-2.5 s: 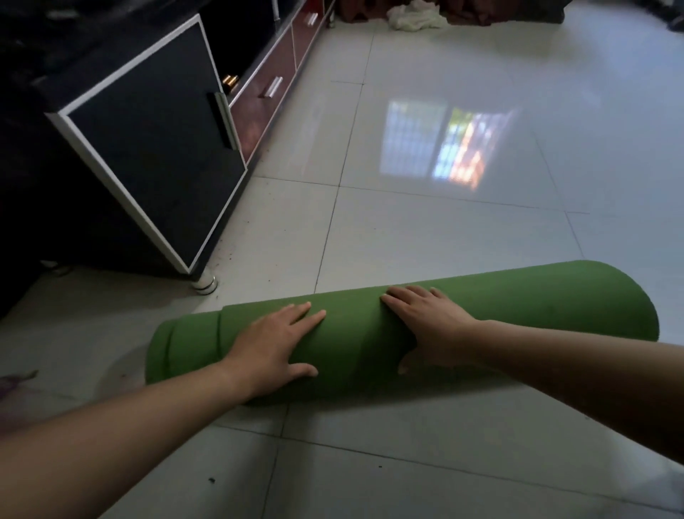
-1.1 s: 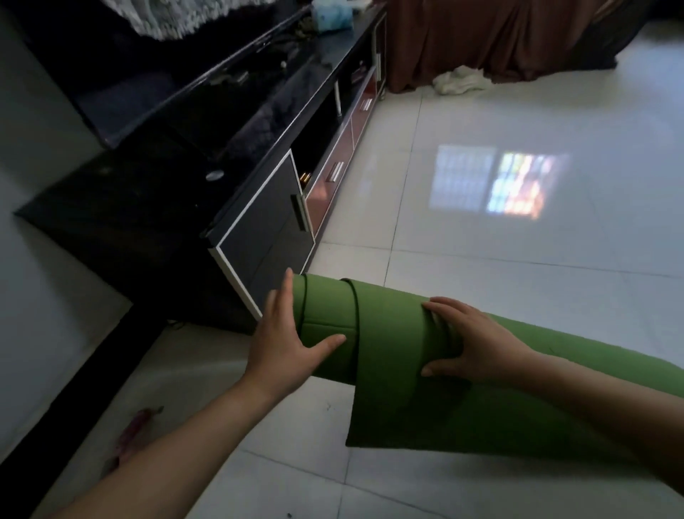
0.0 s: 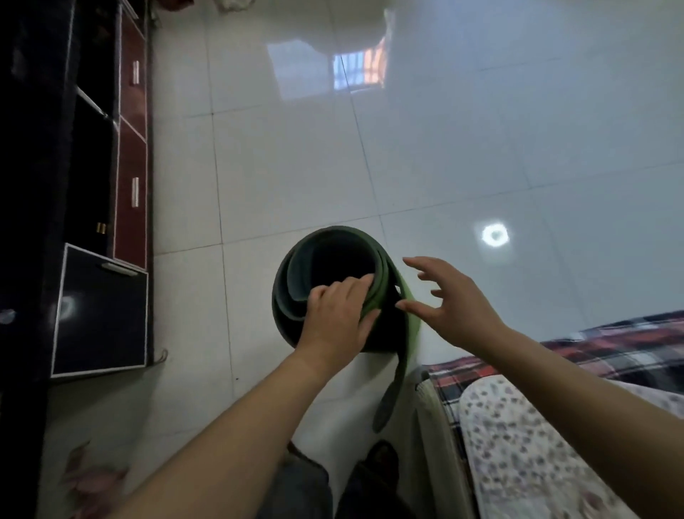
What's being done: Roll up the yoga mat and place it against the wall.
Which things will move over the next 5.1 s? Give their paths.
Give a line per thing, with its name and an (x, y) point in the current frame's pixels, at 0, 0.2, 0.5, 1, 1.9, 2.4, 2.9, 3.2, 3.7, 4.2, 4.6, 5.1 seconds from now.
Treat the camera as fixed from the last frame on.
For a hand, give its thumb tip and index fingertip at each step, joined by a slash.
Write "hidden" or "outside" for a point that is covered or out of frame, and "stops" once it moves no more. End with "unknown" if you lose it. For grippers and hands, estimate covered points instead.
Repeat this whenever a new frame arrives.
rolled green yoga mat: (340, 291) (352, 285) (357, 274) (376, 267) (365, 313) (148, 503) hidden hidden outside outside outside outside
left hand: (376, 307)/(367, 279) (395, 305)/(391, 269) (402, 295)/(393, 262) (352, 233)/(334, 211) (316, 286)/(317, 260) outside unknown
right hand: (395, 303)/(402, 257) (402, 273)/(418, 245) (393, 254)/(405, 243) (414, 243)/(417, 234) (398, 281)/(396, 265) (195, 408)/(172, 380) unknown

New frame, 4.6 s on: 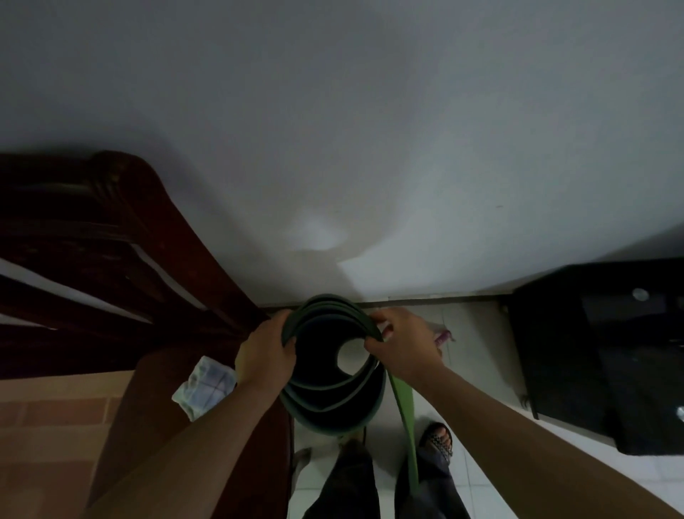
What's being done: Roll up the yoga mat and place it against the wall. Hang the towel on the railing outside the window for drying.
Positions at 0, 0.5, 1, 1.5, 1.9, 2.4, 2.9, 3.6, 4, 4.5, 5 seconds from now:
rolled green yoga mat: (335, 364) (321, 350) (327, 347) (329, 325) (354, 322) (354, 322) (354, 322) hidden hidden hidden hidden
left hand: (294, 331)/(294, 307) (278, 324)/(280, 299) (299, 328)/(292, 304) (314, 335)/(310, 293) (360, 317)/(360, 267) outside unknown
right hand: (365, 337)/(363, 320) (347, 319)/(347, 302) (355, 321)/(347, 310) (361, 310)/(368, 285) (416, 338)/(429, 306) outside unknown

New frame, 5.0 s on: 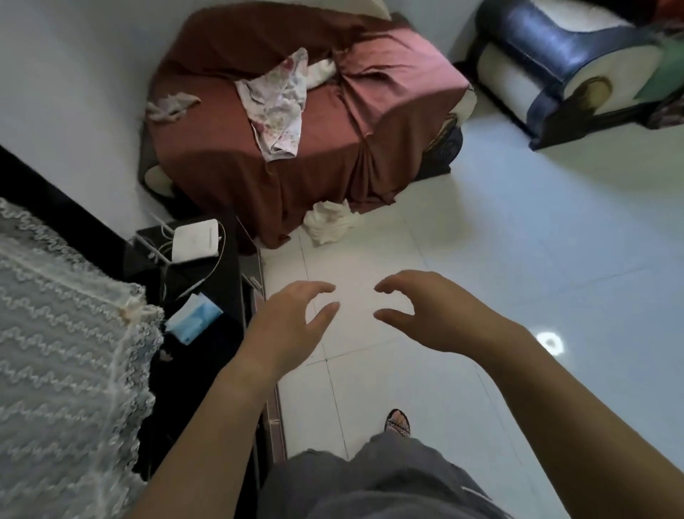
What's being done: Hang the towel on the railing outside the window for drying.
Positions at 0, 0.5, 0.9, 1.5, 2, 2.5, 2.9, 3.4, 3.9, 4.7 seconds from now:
white towel: (330, 222) (330, 222) (330, 222) (330, 222) (330, 222) (330, 222) (330, 191) (327, 85) (325, 49) (446, 6)
left hand: (338, 303)/(338, 285) (277, 168)/(279, 163) (279, 122)/(282, 121) (322, 112)/(322, 112) (322, 178)/(321, 176) (322, 214)/(321, 211) (321, 187)/(322, 184) (312, 73)/(315, 69) (313, 34)/(318, 26) (439, 3)/outside
right hand: (370, 311)/(369, 282) (300, 170)/(304, 162) (295, 121)/(300, 117) (334, 112)/(335, 110) (332, 179)/(335, 175) (338, 223)/(335, 217) (337, 192)/(335, 190) (332, 78)/(330, 72) (333, 35)/(331, 26) outside

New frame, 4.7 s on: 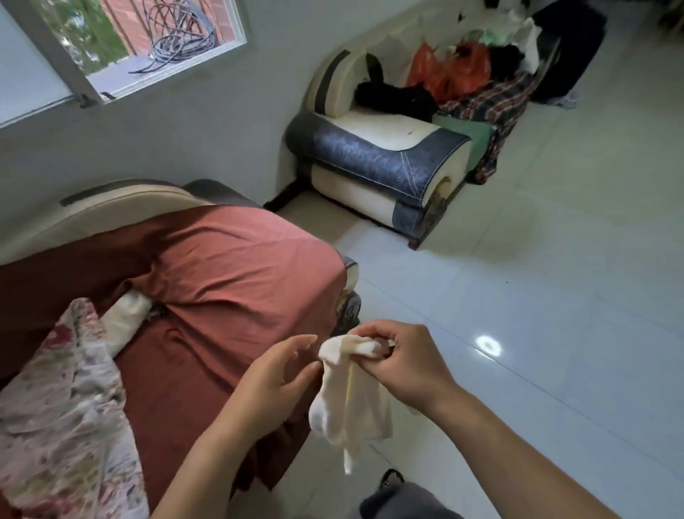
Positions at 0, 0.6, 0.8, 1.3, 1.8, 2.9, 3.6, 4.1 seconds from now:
white towel: (351, 398) (410, 220) (396, 178) (343, 115) (323, 70) outside outside outside
left hand: (320, 367)/(322, 340) (370, 215)/(370, 200) (359, 168)/(358, 156) (317, 121)/(314, 114) (310, 68)/(305, 66) outside outside outside
right hand: (356, 351)/(348, 341) (408, 198)/(402, 188) (391, 158)/(388, 150) (343, 107)/(338, 99) (317, 59)/(313, 56) outside outside outside

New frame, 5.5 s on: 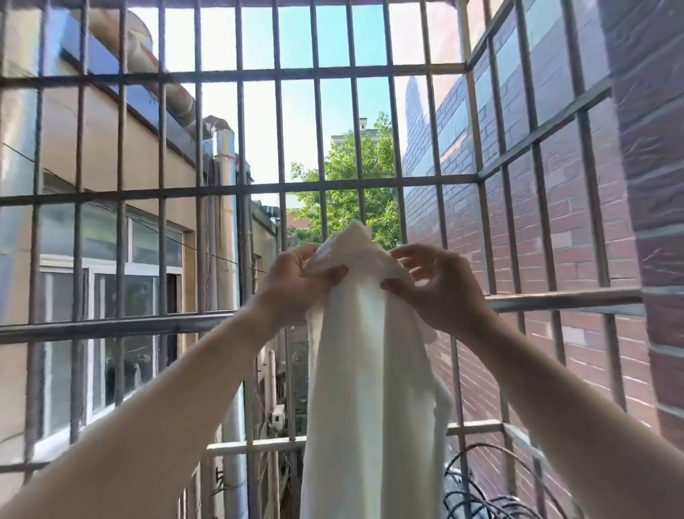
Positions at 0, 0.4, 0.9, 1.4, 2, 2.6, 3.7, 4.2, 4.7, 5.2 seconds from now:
white towel: (372, 385) (375, 327) (384, 339) (383, 359) (389, 385) (379, 357) (367, 380) (370, 374) (359, 380) (358, 380)
left hand: (347, 270)/(342, 258) (354, 233)/(347, 228) (346, 258)/(331, 234) (371, 299)/(371, 300) (340, 323)/(338, 300) (341, 273)/(343, 272) (314, 300)/(317, 299) (299, 294)/(300, 292) (308, 300)/(309, 293) (373, 301)/(370, 302)
right hand: (382, 284)/(384, 257) (383, 243)/(383, 221) (386, 285)/(383, 271) (382, 291)/(382, 280) (398, 309)/(399, 305) (399, 274)/(400, 266) (359, 300)/(364, 301) (357, 297)/(360, 294) (369, 323)/(367, 296) (384, 310)/(386, 293)

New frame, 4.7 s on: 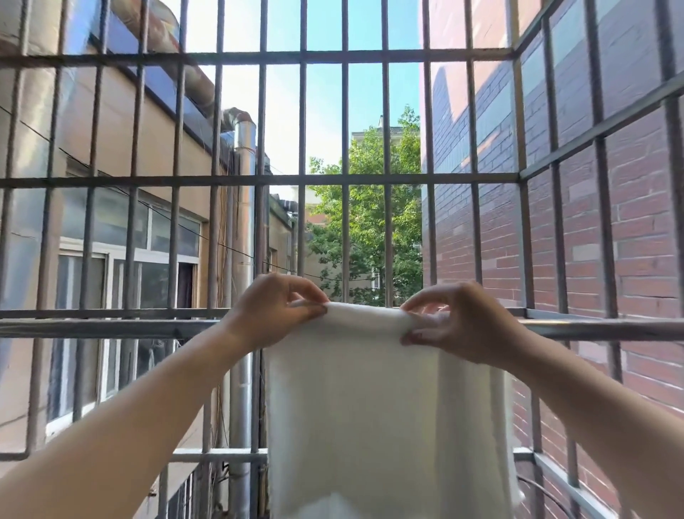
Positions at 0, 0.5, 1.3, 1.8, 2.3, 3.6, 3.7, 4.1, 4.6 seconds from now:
white towel: (387, 415) (385, 415) (399, 409) (404, 432) (399, 432) (397, 438) (398, 442) (393, 438) (403, 404)
left hand: (327, 311)/(330, 304) (407, 317)/(402, 318) (408, 302)/(409, 302) (380, 315)/(375, 315) (324, 324)/(320, 316) (334, 353)/(329, 322) (319, 353)/(320, 321) (309, 320)/(309, 312) (330, 292)/(328, 289)
right hand: (401, 345)/(399, 310) (422, 330)/(423, 308) (478, 308)/(477, 305) (414, 347)/(418, 318) (425, 317)/(425, 313) (428, 349)/(426, 318) (434, 356)/(431, 324) (456, 329)/(456, 323) (457, 299)/(455, 291)

